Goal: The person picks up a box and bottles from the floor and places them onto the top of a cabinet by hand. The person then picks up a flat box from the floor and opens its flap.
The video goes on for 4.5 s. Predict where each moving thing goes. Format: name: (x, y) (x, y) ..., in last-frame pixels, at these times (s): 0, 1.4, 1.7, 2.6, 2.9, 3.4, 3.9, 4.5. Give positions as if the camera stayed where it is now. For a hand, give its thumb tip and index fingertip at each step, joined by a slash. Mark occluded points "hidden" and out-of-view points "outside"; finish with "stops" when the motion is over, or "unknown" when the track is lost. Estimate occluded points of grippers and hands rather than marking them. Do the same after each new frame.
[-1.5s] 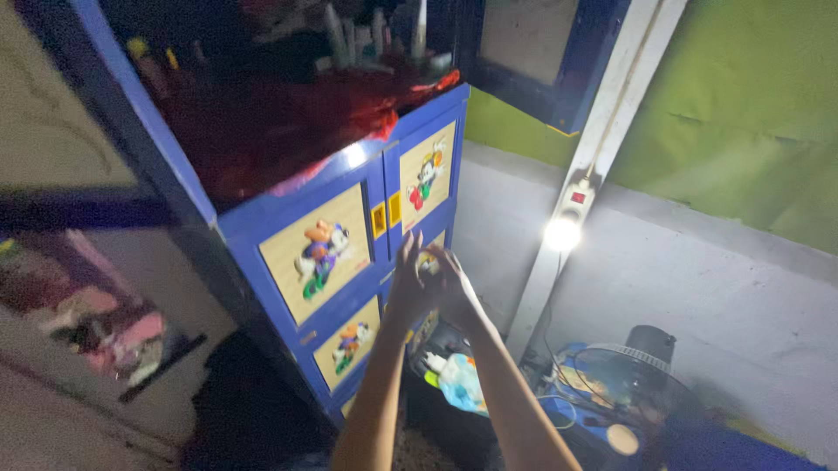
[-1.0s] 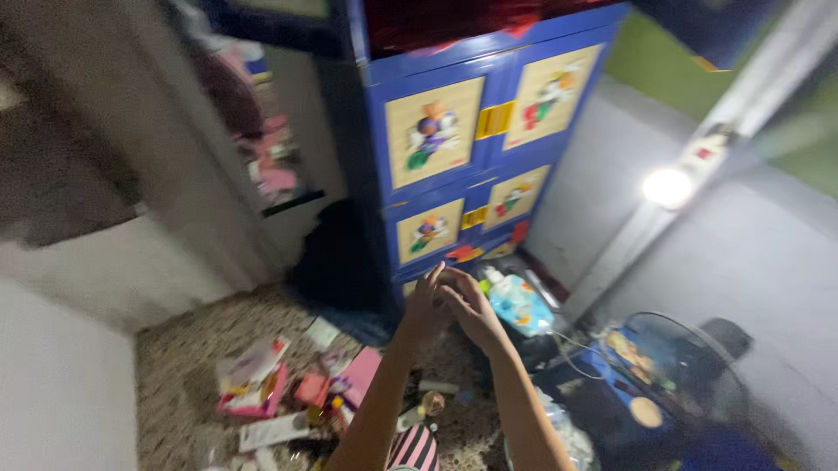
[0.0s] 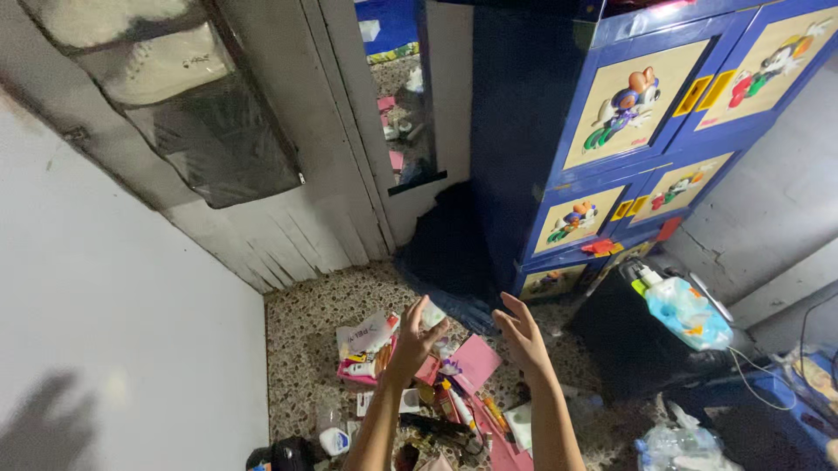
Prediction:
red bottle with gold label: (445, 404) (445, 404) (445, 404) (445, 404) (445, 404) (437, 405) (437, 401) (426, 399)
left hand: (445, 325)/(424, 298) (446, 380)/(435, 353) (442, 386)/(431, 361) (445, 389)/(424, 362) (443, 388)/(422, 362) (438, 386)/(420, 362) (439, 386)/(423, 364) (422, 384)/(406, 362)
right hand: (499, 313)/(502, 295) (455, 370)/(464, 352) (458, 376)/(465, 359) (447, 407)/(451, 403) (438, 415)/(450, 392) (444, 413)/(454, 397) (440, 403)/(448, 391) (430, 392)/(441, 375)

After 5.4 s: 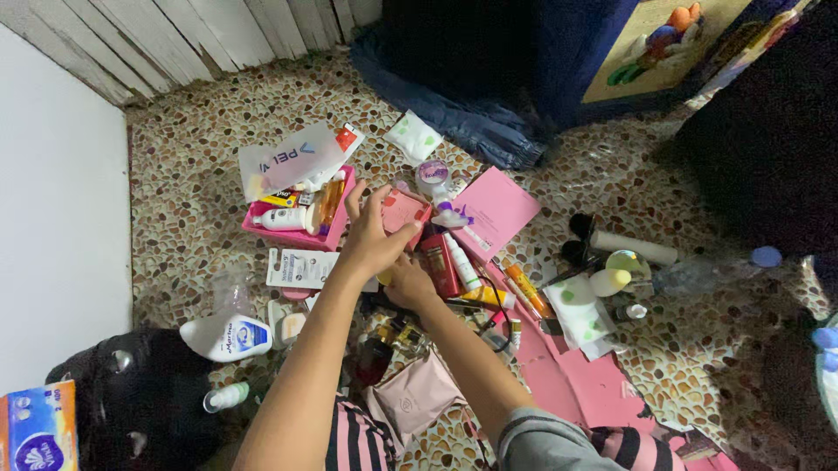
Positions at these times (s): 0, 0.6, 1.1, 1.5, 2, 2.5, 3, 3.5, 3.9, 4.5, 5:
pink cardboard box: (405, 213) (412, 203) (413, 206) (406, 211) (421, 232) (419, 208) (415, 183) (456, 104) outside hidden hidden
left hand: (416, 228)/(383, 184) (418, 229)/(389, 183) (421, 231)/(390, 187) (413, 229)/(381, 188) (407, 231)/(360, 193) (393, 191)/(392, 187) (388, 184)/(376, 184) (418, 148)/(402, 121) (513, 14)/outside unknown
right hand: (390, 289)/(381, 259) (407, 225)/(423, 223) (411, 224)/(435, 228) (434, 214)/(434, 215) (451, 195)/(436, 198) (486, 153)/(457, 154) (445, 177)/(446, 163) (489, 132)/(495, 117) (599, 40)/(616, 3) unknown

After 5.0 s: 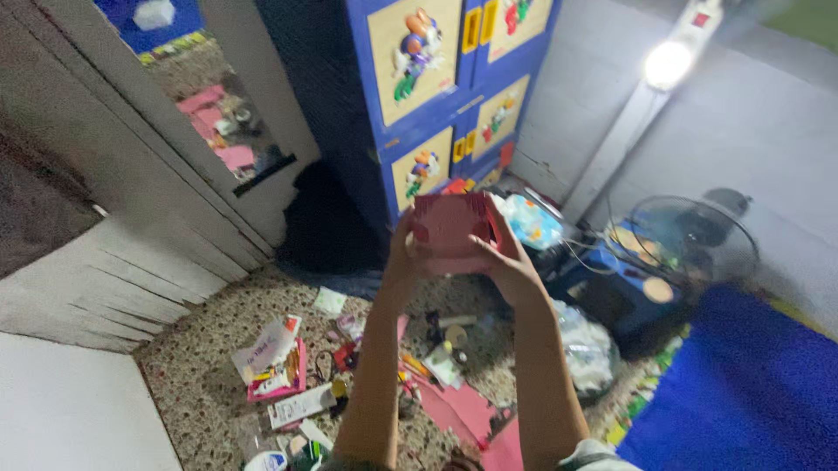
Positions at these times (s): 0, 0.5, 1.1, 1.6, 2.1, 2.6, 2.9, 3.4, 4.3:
pink cardboard box: (452, 233) (515, 248) (499, 192) (494, 136) (542, 45) (559, 7) outside outside outside
left hand: (432, 249)/(412, 211) (490, 269)/(463, 214) (468, 204)/(453, 155) (468, 154)/(451, 110) (517, 60)/(496, 29) (533, 17)/outside outside outside outside
right hand: (473, 241)/(485, 196) (548, 266)/(560, 217) (534, 195)/(548, 160) (528, 134)/(537, 100) (583, 26)/(577, 3) outside outside outside outside

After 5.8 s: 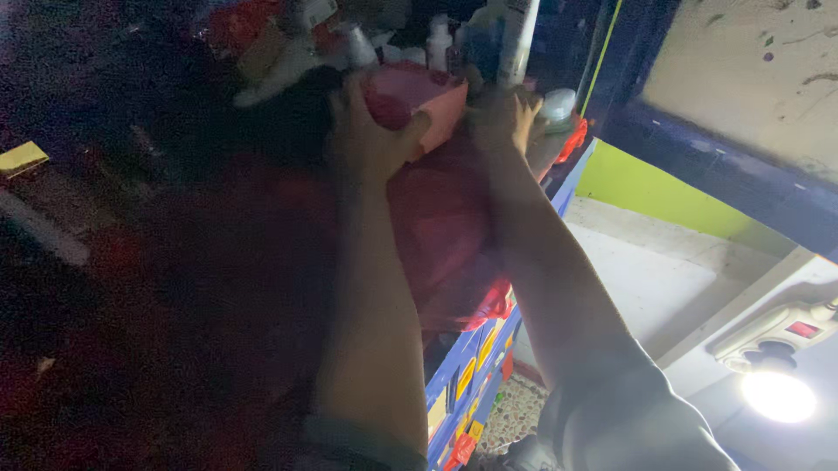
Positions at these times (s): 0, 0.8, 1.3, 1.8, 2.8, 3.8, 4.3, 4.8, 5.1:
pink cardboard box: (416, 105) (425, 117) (426, 116) (436, 112) (439, 105) (441, 101) (426, 116) stops
left hand: (422, 122)/(365, 73) (439, 145)/(380, 79) (436, 146)/(376, 90) (444, 157)/(381, 89) (452, 153)/(403, 106) (460, 155)/(397, 95) (415, 160)/(389, 125) (429, 300)/(396, 266) (411, 449)/(354, 412)
right hand: (470, 93)/(485, 88) (482, 91)/(491, 99) (482, 109)/(505, 102) (488, 93)/(504, 91) (490, 83)/(500, 93) (485, 96)/(488, 102) (456, 129)/(458, 119) (432, 325)/(427, 296) outside/(409, 429)

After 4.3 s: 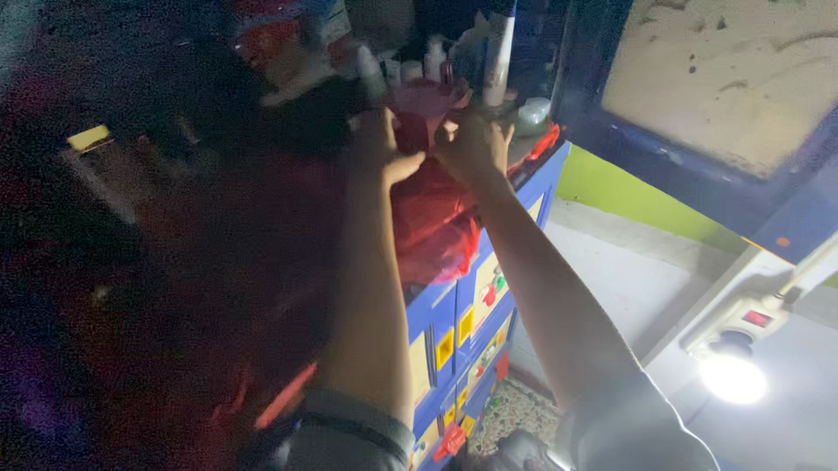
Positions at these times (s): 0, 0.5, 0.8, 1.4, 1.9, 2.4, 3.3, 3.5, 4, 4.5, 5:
left hand: (413, 154)/(392, 124) (415, 268)/(389, 238) (388, 386)/(342, 345) outside outside outside outside outside outside outside outside
right hand: (445, 125)/(448, 118) (411, 277)/(410, 256) (382, 424)/(384, 353) outside outside outside outside outside outside outside outside

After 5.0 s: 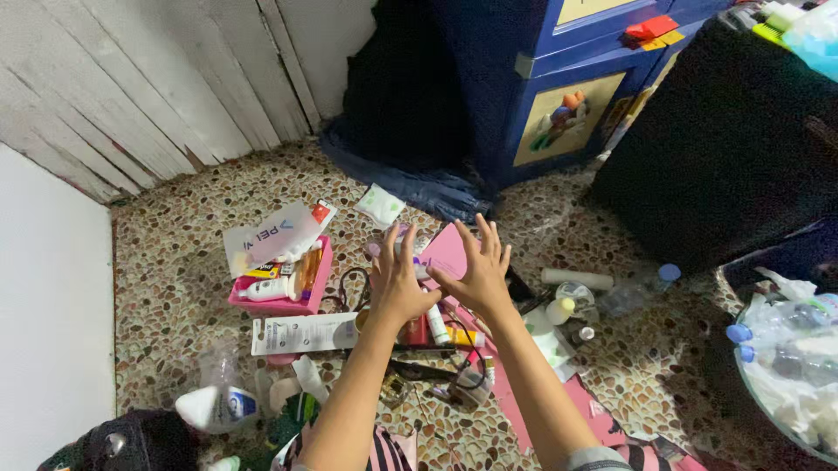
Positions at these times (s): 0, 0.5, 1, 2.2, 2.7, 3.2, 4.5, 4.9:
white spray bottle: (437, 323) (437, 323) (437, 323) (440, 313) (443, 307) (432, 310) (393, 243) (392, 241)
left hand: (439, 294)/(411, 225) (439, 295)/(413, 225) (438, 296)/(414, 229) (424, 285)/(388, 230) (409, 284)/(370, 231) (407, 286)/(370, 234) (392, 252)/(366, 225) (392, 253)/(365, 222)
right hand: (431, 275)/(458, 223) (429, 276)/(456, 225) (430, 278)/(456, 228) (438, 334)/(441, 314) (441, 332)/(457, 306) (426, 326)/(435, 333) (399, 283)/(397, 262) (398, 283)/(396, 264)

